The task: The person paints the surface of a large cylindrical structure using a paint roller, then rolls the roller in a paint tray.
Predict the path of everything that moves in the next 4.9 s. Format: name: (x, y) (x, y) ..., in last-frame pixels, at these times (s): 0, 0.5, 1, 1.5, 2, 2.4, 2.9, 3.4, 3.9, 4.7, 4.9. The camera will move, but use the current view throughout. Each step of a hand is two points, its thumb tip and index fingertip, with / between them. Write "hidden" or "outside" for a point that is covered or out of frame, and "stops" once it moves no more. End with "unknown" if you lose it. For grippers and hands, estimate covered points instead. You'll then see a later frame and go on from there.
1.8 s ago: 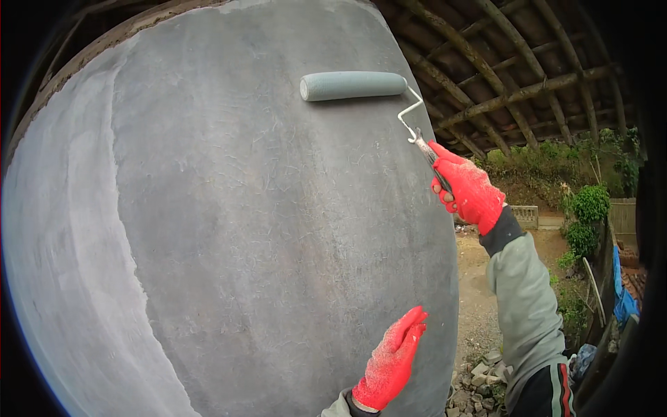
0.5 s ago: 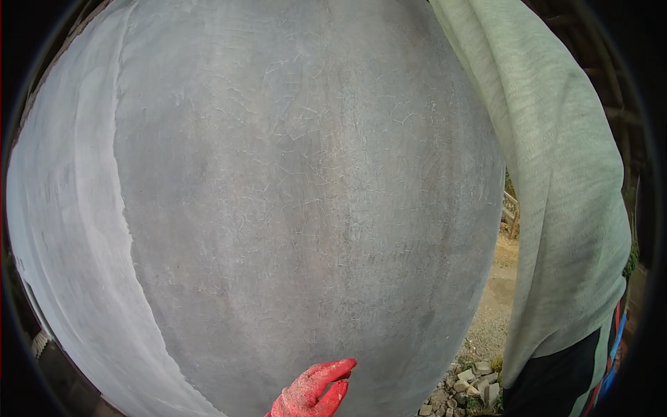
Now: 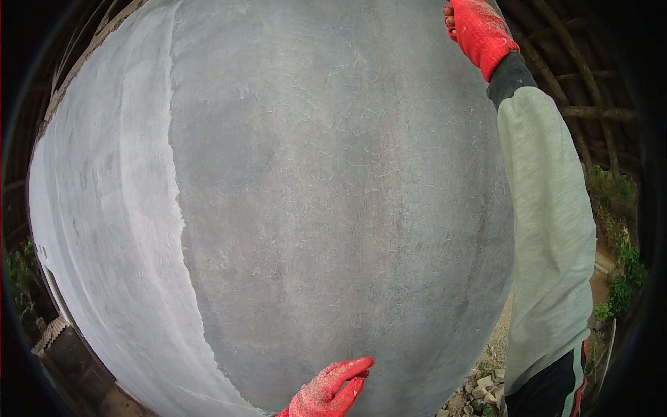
paint roller with light blue sleeve: hidden (307, 25) (369, 258) (354, 222) (349, 178) (353, 360) (343, 308) (350, 305) (352, 349) outside outside
left hand: (356, 382)/(363, 363) (302, 407)/(317, 389) outside/(304, 406) (305, 416)/(320, 403) outside/(349, 406) outside outside outside outside/(296, 416) (286, 398)/(300, 386) (287, 396)/(299, 385)
right hand: outside/(449, 1) (388, 161)/(393, 126) (370, 374)/(389, 351) (367, 355)/(385, 332) (366, 344)/(381, 317) outside/(371, 415) (353, 402)/(358, 390) (352, 406)/(357, 395) outside (347, 8)/(356, 30) (379, 110)/(384, 93)

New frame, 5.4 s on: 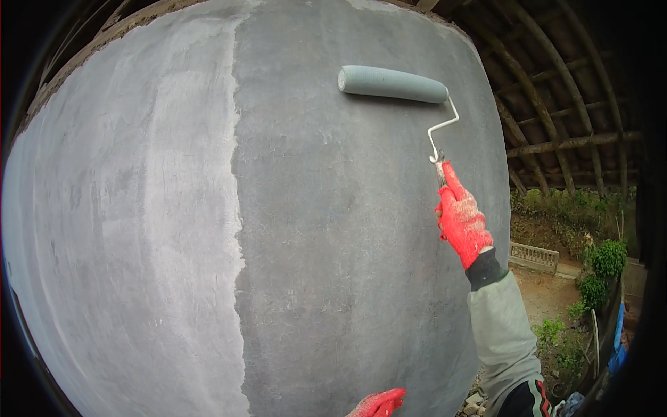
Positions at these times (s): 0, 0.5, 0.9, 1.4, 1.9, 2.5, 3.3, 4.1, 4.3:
paint roller with light blue sleeve: (396, 84) outside (393, 26) (413, 330) (408, 278) (382, 301) (394, 348) (370, 378) (361, 387)
left hand: (389, 406)/(395, 392) (356, 384)/(362, 373) (353, 400)/(361, 389) outside outside outside outside outside outside
right hand: (446, 190)/(442, 168) (394, 21)/(397, 37) (418, 69)/(416, 75) (427, 410)/(438, 387) (417, 392)/(429, 369) (404, 408)/(403, 397) outside (413, 397)/(409, 393) outside

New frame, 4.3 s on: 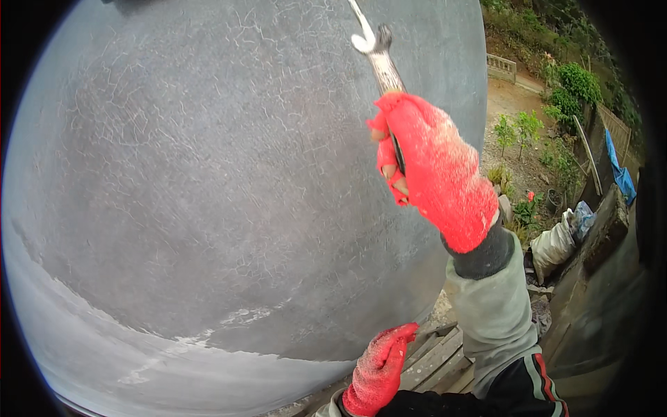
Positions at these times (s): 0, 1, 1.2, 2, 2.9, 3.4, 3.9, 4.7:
paint roller with light blue sleeve: (138, 2) (341, 202) (382, 286) (378, 299) (386, 313) (367, 232) (387, 322) (387, 315)
left hand: (402, 344)/(412, 329) (380, 362)/(374, 350) (380, 365)/(374, 353) (372, 377)/(365, 364) (367, 386)/(357, 372) (364, 383)/(361, 368) (362, 384)/(352, 372) (356, 390)/(348, 373)
right hand: (392, 127)/(382, 137) (399, 298)/(399, 299) (413, 339)/(416, 338) (411, 349)/(413, 349) (419, 357)/(422, 359) (414, 319)/(414, 320) (421, 361)/(425, 363) (425, 355)/(428, 355)

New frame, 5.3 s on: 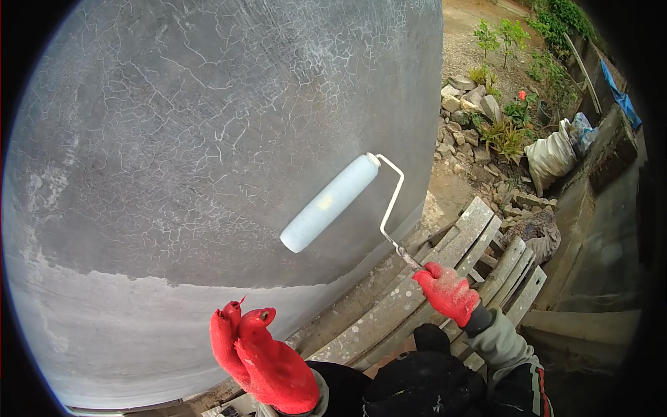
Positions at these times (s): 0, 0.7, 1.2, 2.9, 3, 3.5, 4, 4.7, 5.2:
paint roller with light blue sleeve: (330, 202) (370, 237) (329, 202) (366, 227) (372, 229) (375, 232) (378, 237) (380, 242) (381, 241)
left hand: (246, 345)/(214, 311) (229, 365)/(201, 327) (241, 335)/(219, 301) (232, 332)/(231, 294) (233, 333)/(232, 295) (247, 326)/(244, 292) (239, 327)/(233, 297) (241, 327)/(237, 309) (243, 324)/(242, 302)
right hand: (419, 274)/(423, 278) (396, 272)/(402, 273) (419, 290)/(418, 284) (410, 269)/(403, 267) (406, 269)/(401, 267) (402, 267)/(401, 263) (394, 268)/(390, 262) (377, 261)/(379, 261) (379, 263)/(381, 263)

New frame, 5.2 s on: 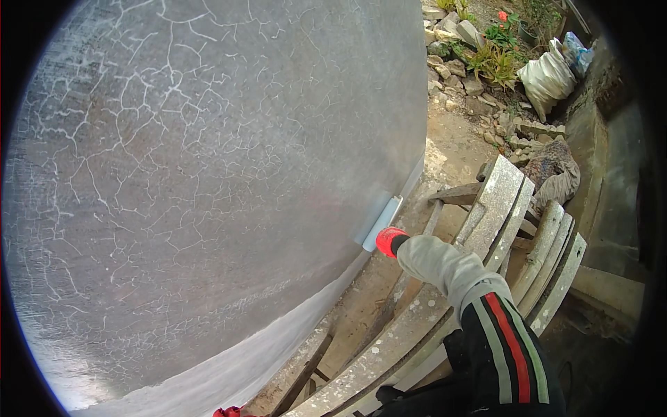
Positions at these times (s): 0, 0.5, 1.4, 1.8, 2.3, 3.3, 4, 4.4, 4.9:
paint roller with light blue sleeve: (381, 222) (397, 224) (384, 225) (382, 226) (376, 227) hidden hidden hidden hidden
left hand: outside/(219, 410) outside/(219, 408) outside/(224, 400) outside/(223, 398) (298, 400)/(292, 378) unknown

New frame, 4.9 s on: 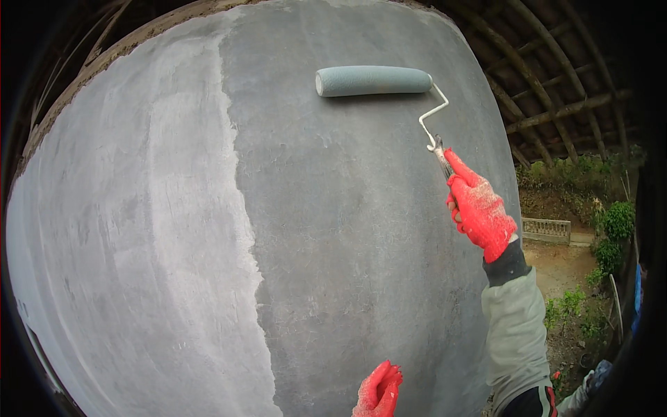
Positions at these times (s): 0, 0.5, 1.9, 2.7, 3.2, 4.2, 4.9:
paint roller with light blue sleeve: (376, 80) (341, 12) (314, 25) (383, 243) (361, 178) (387, 398) (397, 396)
left hand: (392, 389)/(380, 365) (367, 391)/(354, 368) (355, 408)/(343, 391) outside outside outside outside
right hand: (454, 182)/(444, 160) (395, 41)/(392, 44) (322, 59)/(331, 45) (411, 359)/(420, 330) (402, 320)/(409, 302) outside outside

